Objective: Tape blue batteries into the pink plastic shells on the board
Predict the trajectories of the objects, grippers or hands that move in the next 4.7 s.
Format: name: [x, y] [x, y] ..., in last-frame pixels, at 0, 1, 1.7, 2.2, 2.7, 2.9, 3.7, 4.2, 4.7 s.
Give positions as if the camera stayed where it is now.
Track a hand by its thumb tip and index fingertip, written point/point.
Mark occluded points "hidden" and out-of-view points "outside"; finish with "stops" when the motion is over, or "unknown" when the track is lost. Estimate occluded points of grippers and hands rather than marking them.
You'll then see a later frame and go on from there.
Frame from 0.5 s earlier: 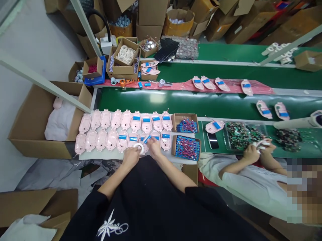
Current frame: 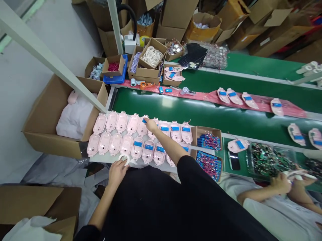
white tape roll: [124, 159] [144, 134] [143, 134] [144, 135] [155, 138] [161, 140] [183, 161] [182, 160] [184, 166]
blue battery: hidden hidden hidden hidden hidden hidden hidden [209, 157] [202, 161]
left hand: [127, 164]/[127, 161] [145, 139]/[146, 136] stops
right hand: [146, 124]/[144, 120] [144, 122]/[143, 122] [146, 122]/[142, 120] [146, 124]/[143, 122] [163, 165]/[161, 163] [174, 174]/[171, 172] [212, 135]/[208, 133] [215, 163]/[206, 150] [203, 168]/[199, 165]

